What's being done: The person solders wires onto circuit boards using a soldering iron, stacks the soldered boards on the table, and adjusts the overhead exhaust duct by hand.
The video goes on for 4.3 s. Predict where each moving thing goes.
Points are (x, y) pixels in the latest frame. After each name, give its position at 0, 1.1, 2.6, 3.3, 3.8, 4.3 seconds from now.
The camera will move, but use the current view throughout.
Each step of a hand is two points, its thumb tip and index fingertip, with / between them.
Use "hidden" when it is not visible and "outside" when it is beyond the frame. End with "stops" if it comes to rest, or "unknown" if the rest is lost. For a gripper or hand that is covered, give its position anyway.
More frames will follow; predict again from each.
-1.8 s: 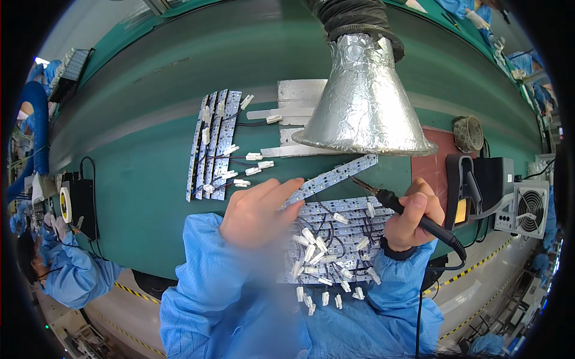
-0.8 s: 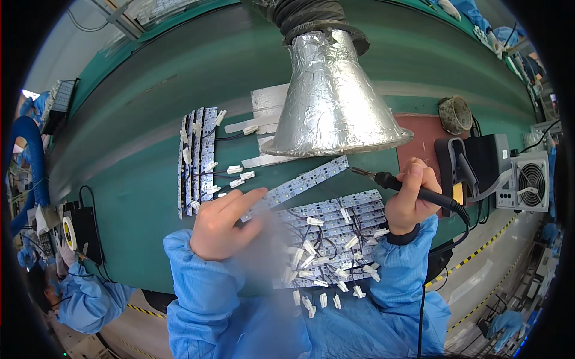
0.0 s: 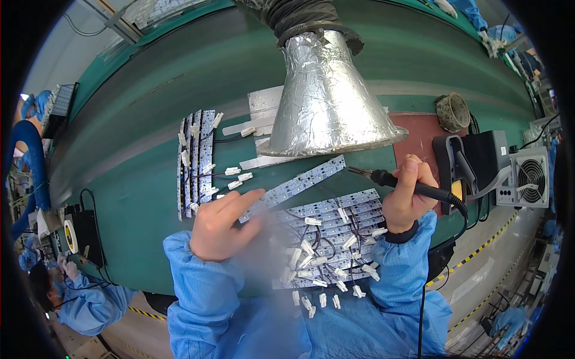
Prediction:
black soldering iron: (396, 182) (423, 167) (415, 166) (420, 175) (417, 172) (420, 168)
long white circuit board strip: (294, 186) (169, 169) hidden hidden hidden hidden
long white circuit board strip: (325, 205) (325, 205) (325, 205) (317, 206) (319, 230) (319, 230)
left hand: (259, 214)/(259, 191) (165, 203)/(160, 193) (291, 229)/(286, 205) (280, 216)/(280, 195) (282, 219)/(280, 200) unknown
right hand: (409, 161)/(396, 172) (439, 147)/(423, 161) (436, 145)/(419, 163) (441, 154)/(427, 174) (437, 150)/(422, 170) (429, 150)/(415, 170)

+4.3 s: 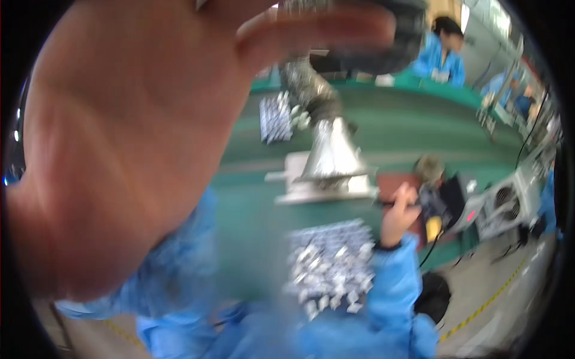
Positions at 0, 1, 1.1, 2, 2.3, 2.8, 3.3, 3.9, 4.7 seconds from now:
black soldering iron: (395, 205) (390, 202) (394, 205) (391, 208) (389, 215) (355, 233) (348, 233) (346, 234) (388, 226)
long white circuit board strip: (323, 229) (323, 229) (323, 229) (325, 231) (322, 225) (324, 220) (325, 220) (325, 220) (311, 217)
left hand: (121, 320)/(161, 206) (48, 128)/outside (43, 173)/outside (299, 241)/(298, 227) (300, 231)/(299, 222) (308, 232)/(307, 217) (307, 233)/(307, 218) (306, 234)/(307, 219) (295, 229)/(295, 216)
right hand: (400, 192)/(392, 207) (396, 182)/(388, 198) (400, 185)/(391, 201) (402, 192)/(394, 207) (401, 200)/(393, 214) (361, 222)/(362, 231) (350, 225)/(354, 233) (348, 224)/(352, 232) (372, 206)/(373, 222)

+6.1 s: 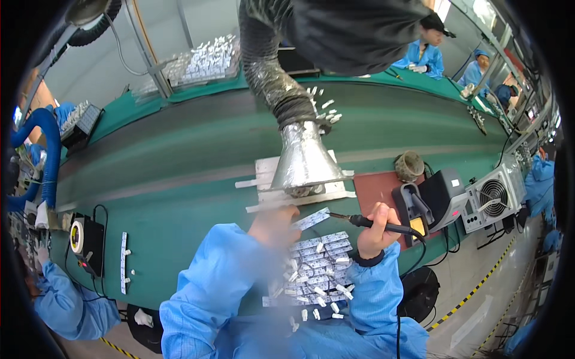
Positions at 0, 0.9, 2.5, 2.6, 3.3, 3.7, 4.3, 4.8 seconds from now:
black soldering iron: (370, 223) (380, 213) (379, 213) (379, 213) (378, 213) stops
flexible exhaust duct with foil hood: (268, 67) (268, 67) (280, 5) (278, 5) (291, 1) (293, 3) (290, 6) (291, 8)
left hand: (298, 228)/(293, 214) (292, 229)/(292, 210) (341, 25)/outside (342, 24)/outside outside outside outside outside
right hand: (382, 208)/(373, 220) (396, 198)/(382, 210) (392, 196)/(380, 209) (392, 196)/(380, 210) (391, 197)/(378, 207) stops

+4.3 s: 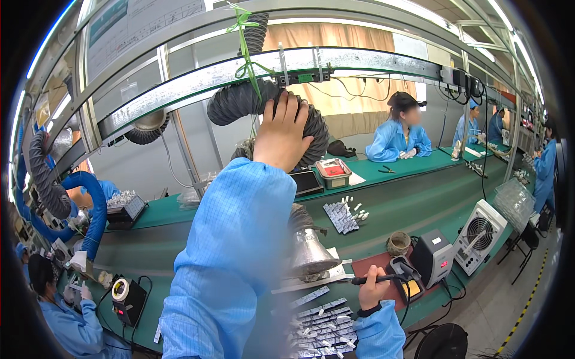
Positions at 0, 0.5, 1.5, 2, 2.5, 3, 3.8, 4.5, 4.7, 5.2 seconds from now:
black soldering iron: (367, 280) (367, 280) (367, 281) (367, 280) (368, 280) (366, 280) (370, 282) (376, 283) (374, 284) (347, 294)
long white circuit board strip: (305, 298) (305, 298) (305, 298) (305, 298) (305, 298) (305, 298) (305, 298) (301, 302) (296, 305) (300, 299)
flexible exhaust duct with foil hood: (287, 148) (289, 149) (292, 149) (294, 150) (296, 149) (298, 151) (272, 215) stops
left hand: (310, 137)/(304, 104) (306, 132)/(303, 100) (291, 121)/(299, 95) (293, 123)/(297, 105) (293, 123)/(291, 99) (293, 139)/(297, 114) (298, 332)/(300, 318) (281, 317)/(280, 306) (281, 319)/(280, 311) (291, 314)/(289, 302)
right hand: (374, 266)/(367, 278) (374, 266)/(367, 278) (374, 266)/(367, 278) (374, 266)/(369, 278) (373, 267)/(367, 278) (373, 267)/(366, 278) (378, 267)/(371, 280) (370, 271)/(365, 284) (370, 270)/(363, 283) (357, 284)/(356, 294)

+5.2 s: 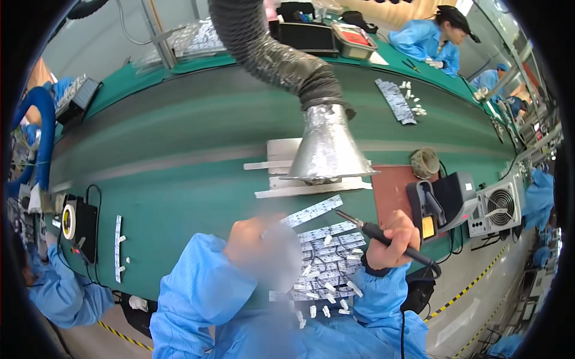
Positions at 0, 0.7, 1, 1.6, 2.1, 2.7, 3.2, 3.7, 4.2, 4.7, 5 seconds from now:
black soldering iron: (382, 235) (336, 249) (351, 243) (368, 227) (387, 218) (396, 226) (383, 233) (364, 236) (355, 235) stops
left hand: (283, 233)/(282, 215) (285, 236)/(288, 218) (284, 235)/(286, 217) (281, 235)/(281, 217) (304, 223)/(300, 209) (303, 219)/(303, 207) (310, 223)/(311, 215) stops
right hand: (403, 229)/(391, 236) (342, 244)/(345, 248) (364, 235)/(361, 241) (381, 213)/(373, 224) (403, 203)/(393, 218) (415, 214)/(402, 227) (402, 225)/(391, 233) (378, 229)/(373, 236) (361, 227)/(363, 233) stops

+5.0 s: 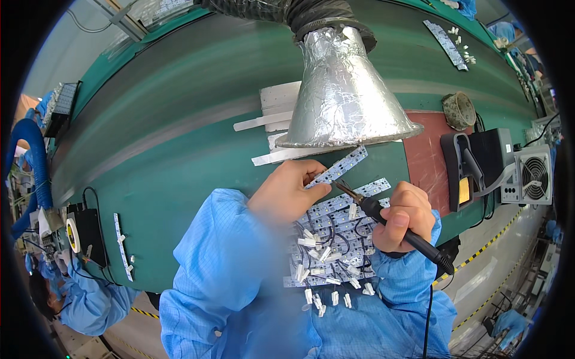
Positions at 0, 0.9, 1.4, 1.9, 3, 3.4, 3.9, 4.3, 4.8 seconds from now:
black soldering iron: (382, 215) (384, 215) (381, 213) hidden (423, 206) (428, 196) (398, 196) stops
long white circuit board strip: (324, 178) (325, 178) (325, 177) (326, 177) (324, 177) (307, 182) stops
left hand: (325, 190)/(324, 181) (325, 190)/(324, 181) (324, 189)/(325, 182) (325, 190)/(324, 181) (326, 189)/(328, 181) (309, 197)/(306, 173) (300, 196)/(306, 178) unknown
right hand: (392, 208)/(392, 212) (403, 214)/(395, 213) (395, 211)/(392, 211) unknown

